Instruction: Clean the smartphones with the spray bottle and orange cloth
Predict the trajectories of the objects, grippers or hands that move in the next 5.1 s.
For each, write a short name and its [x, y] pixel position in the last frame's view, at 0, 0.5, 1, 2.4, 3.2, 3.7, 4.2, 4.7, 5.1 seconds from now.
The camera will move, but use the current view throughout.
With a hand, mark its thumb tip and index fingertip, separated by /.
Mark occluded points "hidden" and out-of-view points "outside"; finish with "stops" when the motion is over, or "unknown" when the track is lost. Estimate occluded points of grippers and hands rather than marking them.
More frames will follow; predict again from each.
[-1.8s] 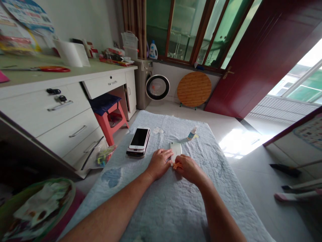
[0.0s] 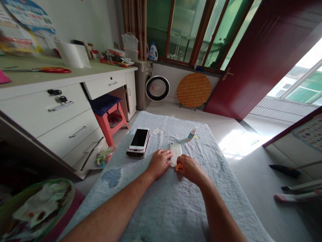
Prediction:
orange cloth: [178, 167] [173, 167] [180, 166] [190, 157] [194, 154] [192, 154] [197, 155] stops
left hand: [172, 162]/[174, 156] [172, 161]/[175, 155] [172, 162]/[175, 155] [172, 162]/[174, 155] [171, 162]/[174, 154] [171, 162]/[173, 154] [166, 160]/[174, 152] stops
right hand: [178, 169]/[177, 167] [174, 168]/[172, 167] [178, 168]/[179, 166] [188, 158]/[190, 156] [195, 152]/[196, 150] [194, 149]/[191, 150] [169, 159]/[176, 152] [174, 161]/[177, 149] [175, 160]/[178, 149]

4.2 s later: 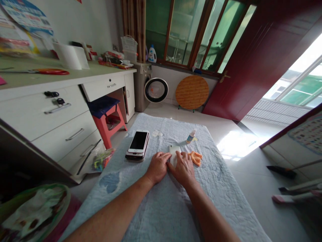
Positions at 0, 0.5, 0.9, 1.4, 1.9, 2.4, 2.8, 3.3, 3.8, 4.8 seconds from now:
white smartphone: [175, 156] [175, 156] [176, 156] [176, 156] [176, 153] [178, 154] [176, 157] [176, 158] [177, 156] [210, 156]
left hand: [166, 163]/[173, 155] [164, 164]/[173, 154] [164, 164]/[173, 155] [165, 163]/[173, 154] [164, 161]/[167, 144] [164, 161]/[168, 146] stops
right hand: [169, 163]/[175, 154] [173, 164]/[177, 152] [174, 163]/[178, 151] [175, 163]/[178, 150] [181, 156]/[178, 153] [184, 154]/[179, 153] [183, 158]/[179, 153] [171, 161]/[179, 155] [175, 161]/[180, 150] [207, 159]/[213, 154]

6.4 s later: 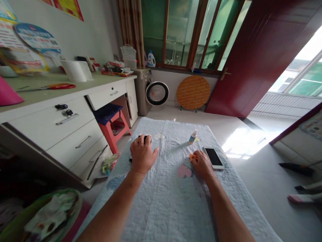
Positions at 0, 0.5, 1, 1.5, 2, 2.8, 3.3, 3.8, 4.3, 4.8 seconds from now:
white smartphone: [142, 142] [143, 144] [144, 144] [145, 144] [145, 142] [171, 154] [178, 163] [177, 163] [177, 163] [178, 160]
orange cloth: [193, 157] [192, 157] [192, 158] [192, 158] [191, 157] [189, 156] [187, 153] [180, 156] [178, 172] [180, 157]
left hand: [156, 148]/[151, 136] [148, 148]/[140, 140] [148, 149]/[138, 138] [148, 149]/[139, 140] [145, 145]/[141, 142] [169, 159]/[171, 155] [182, 179]/[179, 167] [180, 179]/[172, 166] [181, 177]/[175, 163] [182, 175]/[177, 160]
right hand: [194, 158]/[193, 157] [193, 157]/[193, 157] [193, 157]/[193, 158] [193, 157]/[192, 157] [192, 156]/[192, 158] [189, 155]/[189, 156] [186, 153]/[187, 154] [182, 157]/[177, 156] [181, 175]/[176, 176] [184, 160]/[179, 158]

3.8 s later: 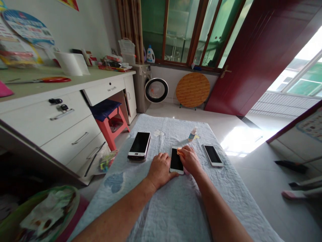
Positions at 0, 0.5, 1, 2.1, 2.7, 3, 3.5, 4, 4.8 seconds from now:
orange cloth: [180, 153] [178, 169] [180, 154] [177, 148] [173, 161] [175, 171] [181, 155] [175, 165] [176, 170]
left hand: [180, 176]/[171, 163] [181, 174]/[174, 160] [181, 172]/[176, 157] [181, 177]/[176, 161] [179, 178]/[173, 150] [179, 178]/[174, 155] stops
right hand: [181, 155]/[177, 153] [181, 172]/[176, 173] [183, 157]/[179, 156] [179, 150]/[174, 148] [174, 163]/[169, 165] [178, 174]/[173, 177] [181, 157]/[177, 158] [177, 168]/[173, 171] [178, 174]/[176, 178]

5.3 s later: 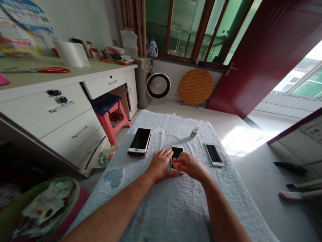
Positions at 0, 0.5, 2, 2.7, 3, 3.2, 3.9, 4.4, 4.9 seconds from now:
orange cloth: [177, 163] [176, 157] [182, 145] [179, 144] [184, 147] [184, 152] [188, 170] [180, 153] [172, 146]
right hand: [179, 165]/[174, 168] [178, 159]/[174, 162] [183, 144]/[180, 146] [180, 145]/[178, 146] [186, 148]/[183, 149] [185, 152]/[183, 153] [189, 171]/[186, 174] [182, 154]/[178, 155] [173, 145]/[170, 148]

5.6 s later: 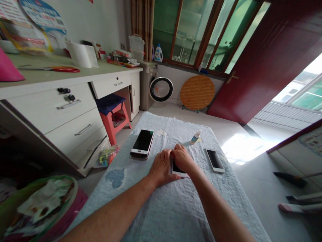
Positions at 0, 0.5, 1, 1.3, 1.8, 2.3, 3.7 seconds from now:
orange cloth: hidden hidden [177, 160] [177, 153] [177, 146] [186, 151] [186, 172]
left hand: [180, 177]/[174, 152] [176, 173]/[173, 147] [181, 177]/[175, 156] [180, 178]/[177, 159] stops
right hand: [173, 155]/[171, 158] [172, 171]/[171, 174] [179, 162]/[173, 163] [178, 154]/[175, 158] [179, 147]/[175, 148] [186, 151]/[184, 154] [189, 176]/[184, 174]

